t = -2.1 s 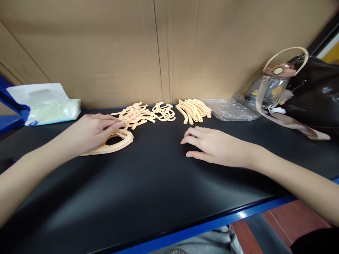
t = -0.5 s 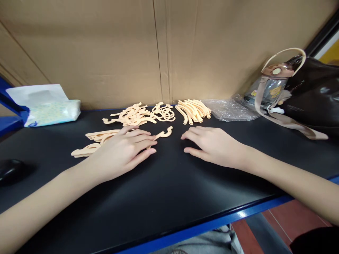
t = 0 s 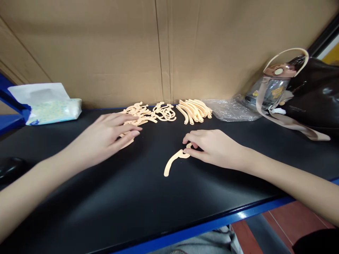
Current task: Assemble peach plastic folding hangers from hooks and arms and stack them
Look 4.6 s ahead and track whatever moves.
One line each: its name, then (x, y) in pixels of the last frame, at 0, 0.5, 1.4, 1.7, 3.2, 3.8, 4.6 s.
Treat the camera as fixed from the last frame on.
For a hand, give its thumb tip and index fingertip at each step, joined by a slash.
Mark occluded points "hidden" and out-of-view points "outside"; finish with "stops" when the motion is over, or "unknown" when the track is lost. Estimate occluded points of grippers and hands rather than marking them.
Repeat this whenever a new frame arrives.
peach notched hanger end piece: (177, 155) (178, 157) (191, 163) (194, 169) stops
peach notched hanger end piece: hidden hidden (172, 149) (180, 151) (177, 150) stops
peach plastic hanger hook: hidden hidden hidden hidden (179, 146) (181, 164) (181, 164)
left hand: (138, 135)/(141, 133) (131, 131)/(133, 132) (156, 147)/(159, 152) (168, 172)/(174, 169) (162, 166)/(170, 165) (166, 176)/(178, 155) (166, 176)/(177, 155)
right hand: (187, 148)/(186, 146) (187, 149)/(186, 148) (192, 136)/(196, 143) (194, 129)/(195, 135) (192, 147)/(194, 151) (168, 121)/(169, 120) (168, 111)/(170, 114)

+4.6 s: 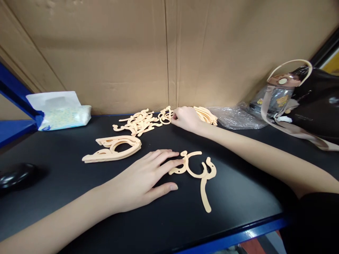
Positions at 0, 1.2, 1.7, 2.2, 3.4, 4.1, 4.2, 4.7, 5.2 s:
peach curved hanger arm: hidden (196, 112) (190, 139) (192, 150) (192, 150) (180, 149) (180, 149) (181, 148) (174, 141)
peach curved hanger arm: hidden hidden hidden hidden (190, 146) (185, 148) (185, 148) (185, 136) (184, 135)
left hand: (175, 185)/(186, 163) (177, 184)/(187, 162) (176, 177)/(184, 151) (174, 178)/(183, 156) (173, 170)/(179, 141) (165, 152)/(162, 148) (164, 152)/(162, 145) (162, 152)/(163, 147) (159, 149)/(158, 145)
right hand: (174, 118)/(176, 120) (198, 116)/(202, 116) (195, 134)/(201, 136) (196, 122)/(204, 124) (208, 149)/(211, 151) (199, 155)/(200, 154) (199, 152)/(199, 152) (197, 139)/(196, 135) (200, 136)/(196, 135)

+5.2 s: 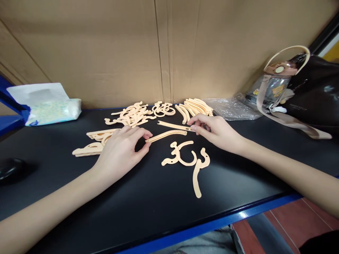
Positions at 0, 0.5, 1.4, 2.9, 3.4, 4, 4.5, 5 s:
peach plastic hanger hook: (182, 162) (182, 162) (182, 162) (196, 128) (183, 121) (182, 124) (183, 123) (180, 144)
peach curved hanger arm: (176, 127) (170, 152) (165, 143) (162, 147) (157, 147) (161, 152) (156, 149) (155, 148)
left hand: (151, 141)/(151, 138) (161, 150)/(166, 140) (159, 146)/(153, 145) (168, 156)/(170, 142) (180, 147)/(175, 145) (185, 153)/(179, 148) (179, 146)/(176, 147) (173, 146)/(172, 150)
right hand: (192, 127)/(189, 127) (184, 139)/(178, 145) (189, 129)/(186, 133) (195, 139)/(193, 141) (190, 126)/(191, 130) (189, 130)/(189, 134) (185, 145)/(172, 140) (180, 148)/(171, 147)

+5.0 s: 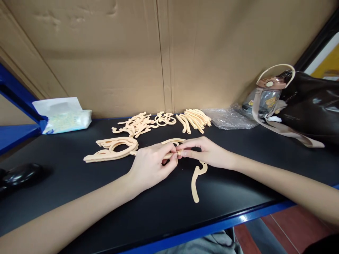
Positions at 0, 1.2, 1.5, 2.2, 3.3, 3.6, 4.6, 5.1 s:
peach plastic hanger hook: (180, 152) (180, 132) (184, 132) (183, 135) (181, 128) (176, 126) stops
peach curved hanger arm: (169, 141) (169, 141) (169, 141) (169, 141) (169, 141) (176, 140) (172, 143) (182, 136)
peach curved hanger arm: (158, 155) (160, 157) (160, 157) (162, 154) (152, 152) stops
left hand: (174, 153)/(173, 157) (177, 156)/(171, 158) (176, 157)/(170, 158) (177, 153)/(173, 159) (171, 147)/(171, 144) (169, 145)/(168, 143) stops
right hand: (180, 155)/(172, 154) (182, 155)/(185, 150) (182, 157)/(185, 152) (183, 153)/(180, 147) (187, 138)/(186, 134) (187, 140)/(185, 137) (188, 139)/(184, 139) (191, 125)/(193, 129)

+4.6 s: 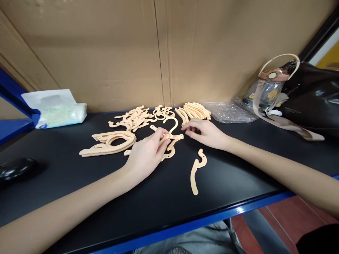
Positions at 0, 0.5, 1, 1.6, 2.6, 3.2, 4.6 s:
peach plastic hanger hook: (175, 121) (174, 119) (175, 119) (179, 121) (175, 122) (178, 125) (176, 113)
peach curved hanger arm: (171, 136) (181, 128) (186, 134) (193, 140) (190, 142) (188, 144) (185, 132)
peach curved hanger arm: (149, 147) (148, 147) (149, 148) (152, 148) (157, 150) (155, 153) (169, 140)
left hand: (169, 139)/(168, 137) (167, 139)/(166, 136) (168, 139)/(167, 136) (173, 141)/(170, 139) (174, 137)/(174, 145) (174, 141)/(174, 149) (175, 141)/(176, 130)
right hand: (187, 133)/(183, 132) (190, 117)/(192, 122) (191, 136)/(193, 139) (188, 147)/(188, 144) (181, 148)/(184, 146) (180, 150)/(179, 148) (182, 134)/(182, 131)

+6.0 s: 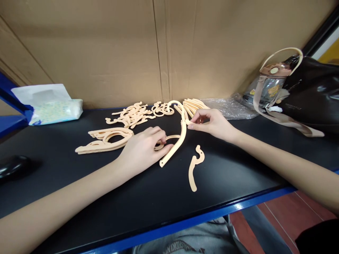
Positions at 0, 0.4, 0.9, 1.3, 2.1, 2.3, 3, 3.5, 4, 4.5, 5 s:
peach notched hanger end piece: (164, 140) (158, 139) (157, 135) (154, 156) (146, 165) (141, 159) (145, 159) (154, 150) (151, 155) (153, 156) (155, 157)
peach plastic hanger hook: (181, 105) (176, 119) (176, 123) (176, 123) (181, 123) stops
peach curved hanger arm: (195, 123) (192, 131) (194, 131) (201, 129) (204, 129) (206, 128) (205, 129) (205, 129) (205, 128) (203, 129) (201, 128)
peach curved hanger arm: (176, 146) (171, 155) (171, 151) (172, 154) (172, 150) stops
left hand: (171, 144)/(164, 147) (156, 139)/(156, 139) (155, 137)/(154, 140) (157, 149)/(149, 149) (156, 163)/(156, 157) (152, 155)/(152, 149) (155, 144)/(144, 156) (158, 149)/(148, 163) (158, 156)/(147, 164) (162, 159)/(149, 163) (161, 158)/(149, 164)
right hand: (188, 127)/(192, 127) (184, 136)/(188, 135) (184, 132)/(186, 131) (173, 160)/(168, 151) (176, 150)/(173, 151) (176, 149)/(174, 149) (176, 150)/(173, 150) stops

